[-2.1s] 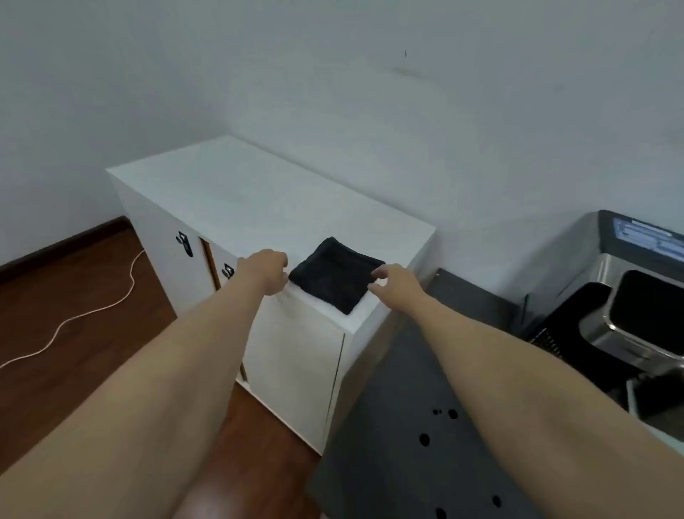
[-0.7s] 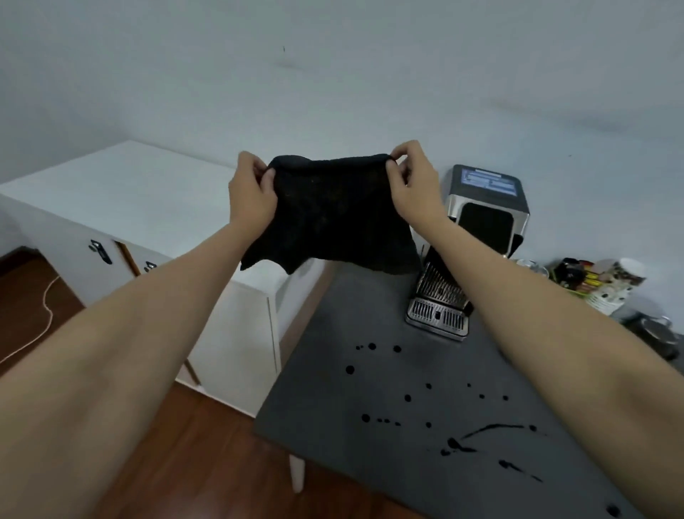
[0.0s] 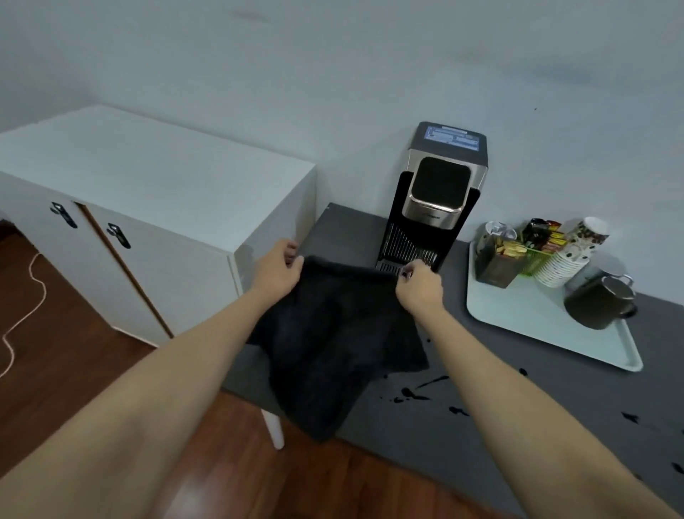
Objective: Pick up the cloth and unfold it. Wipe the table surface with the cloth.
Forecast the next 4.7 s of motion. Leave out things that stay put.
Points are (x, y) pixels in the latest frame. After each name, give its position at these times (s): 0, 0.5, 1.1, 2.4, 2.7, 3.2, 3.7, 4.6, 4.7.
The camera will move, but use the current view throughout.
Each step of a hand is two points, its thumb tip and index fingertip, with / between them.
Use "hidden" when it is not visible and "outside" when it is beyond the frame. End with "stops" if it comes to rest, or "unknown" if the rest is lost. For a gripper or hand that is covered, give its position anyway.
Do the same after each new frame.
dark gray cloth: (333, 337) (328, 355) (397, 361) (376, 333) (407, 360) (407, 394) (440, 418) (454, 363) (446, 381)
left hand: (302, 259)/(296, 251) (313, 332)/(294, 308) (382, 329)/(376, 306) (295, 306)/(297, 289) (295, 305)/(298, 288) (295, 307)/(297, 290) (300, 306)/(297, 295) (360, 311)/(355, 298) (360, 311)/(355, 299)
right hand: (403, 277)/(403, 272) (346, 335)/(352, 314) (418, 348)/(424, 330) (323, 315)/(330, 299) (370, 344)/(382, 325) (369, 391)/(373, 363) (405, 403)/(408, 389) (412, 340)/(417, 323) (406, 372)/(406, 354)

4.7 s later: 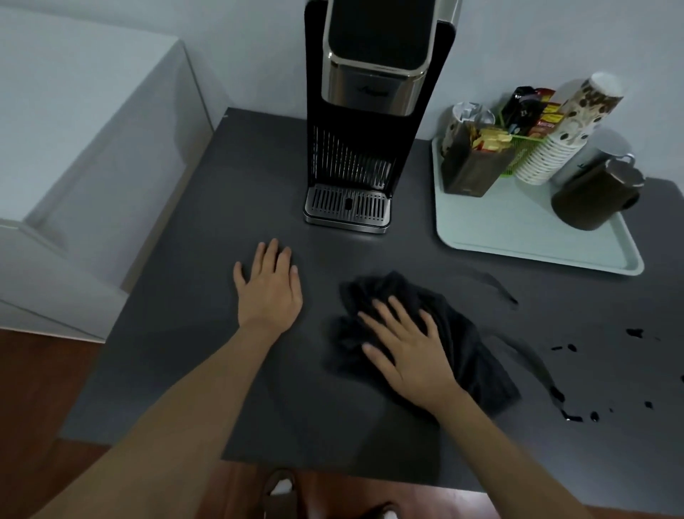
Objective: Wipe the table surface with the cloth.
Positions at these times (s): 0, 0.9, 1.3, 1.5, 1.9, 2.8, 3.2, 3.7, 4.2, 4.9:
dark gray cloth: (422, 342) (434, 316) (509, 364) (487, 359) (579, 359) (547, 375) (504, 350) (512, 346) (595, 399) (650, 417)
left hand: (292, 267)/(285, 249) (292, 268)/(287, 249) (301, 279)/(290, 252) (333, 272)/(311, 249) (388, 277)/(370, 252) (376, 274)/(371, 255) (375, 274)/(364, 248) (377, 275)/(361, 245) (468, 285)/(444, 254) (489, 294)/(468, 263)
right hand: (367, 343)/(365, 315) (379, 290)/(389, 265) (452, 342)/(458, 315) (430, 345)/(436, 318) (522, 323)/(532, 299) (503, 383)/(485, 347) (455, 366)/(443, 332) (459, 350)/(451, 316) (543, 391)/(537, 356) (598, 401)/(594, 368)

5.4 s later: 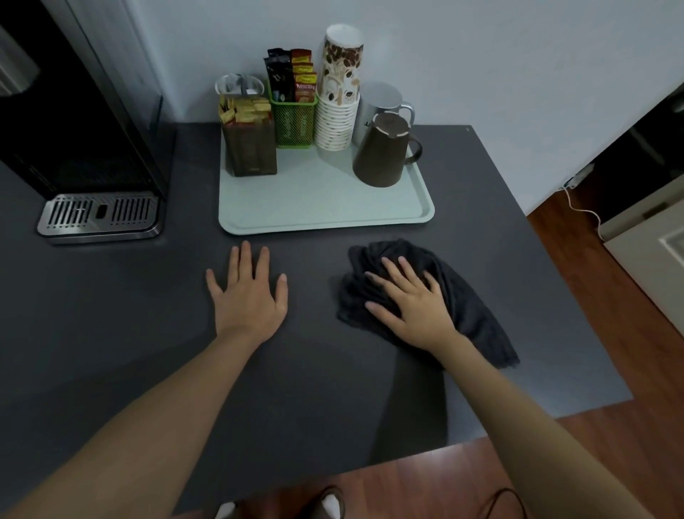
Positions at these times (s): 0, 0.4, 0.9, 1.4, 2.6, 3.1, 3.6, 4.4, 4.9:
dark gray cloth: (422, 300) (492, 284) (547, 339) (557, 358) (483, 273) (419, 287) (397, 300) (363, 290) (386, 302)
left hand: (279, 275)/(261, 248) (281, 275)/(262, 247) (300, 268)/(280, 239) (339, 274)/(323, 247) (334, 272)/(324, 245) (188, 271)/(182, 248) (174, 274)/(162, 251) stops
right hand: (371, 303)/(370, 273) (464, 254)/(482, 245) (513, 309)/(527, 300) (535, 330)/(545, 315) (453, 241)/(466, 229) (378, 260)/(386, 241) (358, 289)/(377, 250) (306, 279)/(318, 250) (335, 295)/(350, 274)

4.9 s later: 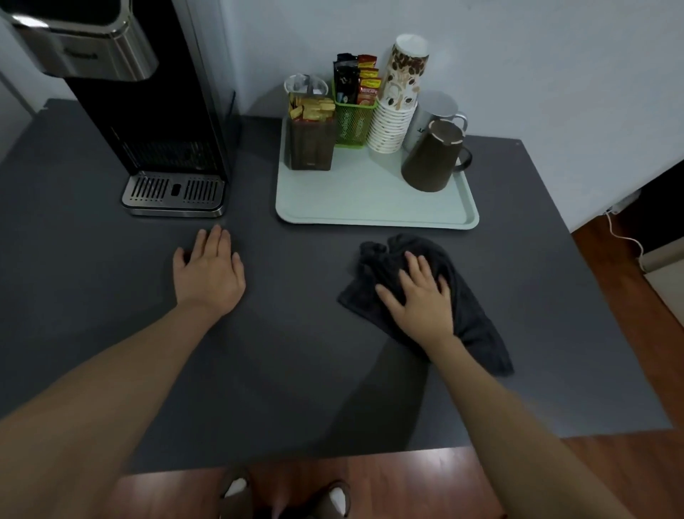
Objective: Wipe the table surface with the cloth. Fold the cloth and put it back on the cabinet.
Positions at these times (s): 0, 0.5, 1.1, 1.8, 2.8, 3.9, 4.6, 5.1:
dark gray cloth: (425, 302) (520, 302) (540, 302) (393, 287) (304, 303) (124, 351) (130, 373) (133, 356)
left hand: (233, 255)/(221, 233) (341, 269)/(332, 242) (338, 269)/(331, 245) (266, 260)/(272, 246) (111, 275)/(122, 248) (16, 278)/(8, 259) (48, 355)/(48, 344) outside/(5, 301)
right hand: (377, 289)/(391, 271) (480, 275)/(499, 267) (500, 272)/(520, 263) (347, 272)/(359, 245) (269, 306)/(266, 277) (47, 400)/(62, 332) (222, 348)/(238, 336) (257, 313)/(275, 293)

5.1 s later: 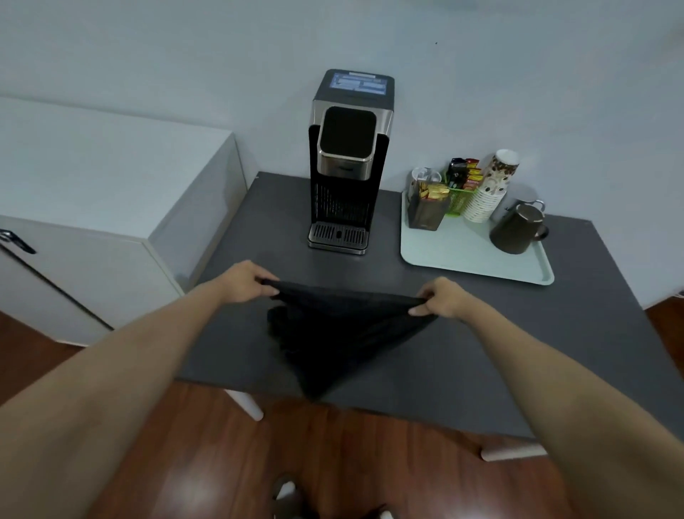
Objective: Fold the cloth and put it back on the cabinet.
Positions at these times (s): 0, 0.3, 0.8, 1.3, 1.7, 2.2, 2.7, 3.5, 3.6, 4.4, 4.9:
dark gray cloth: (337, 326) (357, 273) (363, 283) (362, 325) (357, 315) (357, 317) (359, 247) (343, 331) (343, 333) (357, 333) (378, 338)
left hand: (274, 292)/(278, 285) (283, 213)/(281, 209) (281, 287)/(284, 282) (293, 309)/(289, 309) (296, 281)/(290, 278) (294, 282)/(296, 278) (285, 253)/(289, 246) (277, 331)/(257, 338) (282, 331)/(259, 335) (306, 307)/(307, 289) (365, 317)/(367, 305)
right hand: (409, 313)/(415, 304) (440, 247)/(443, 234) (451, 315)/(455, 302) (432, 325)/(431, 319) (418, 292)/(421, 288) (420, 297)/(422, 290) (432, 270)/(431, 265) (406, 369)/(411, 362) (401, 355)/(404, 349) (352, 335)/(365, 315) (393, 316)/(381, 326)

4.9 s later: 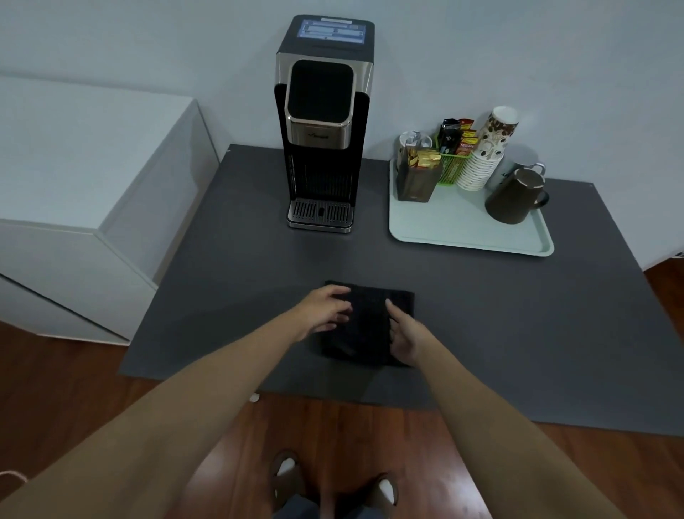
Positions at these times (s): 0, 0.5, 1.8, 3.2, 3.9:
dark gray cloth: (367, 324) (375, 324) (338, 260) (35, 167) (57, 169)
left hand: (350, 304)/(352, 290) (327, 300)/(326, 297) (296, 256)/(295, 247) outside (49, 187)/(48, 169)
right hand: (381, 300)/(369, 310) (404, 316)/(405, 314) (379, 257)/(378, 244) (67, 135)/(88, 114) (77, 196)/(98, 180)

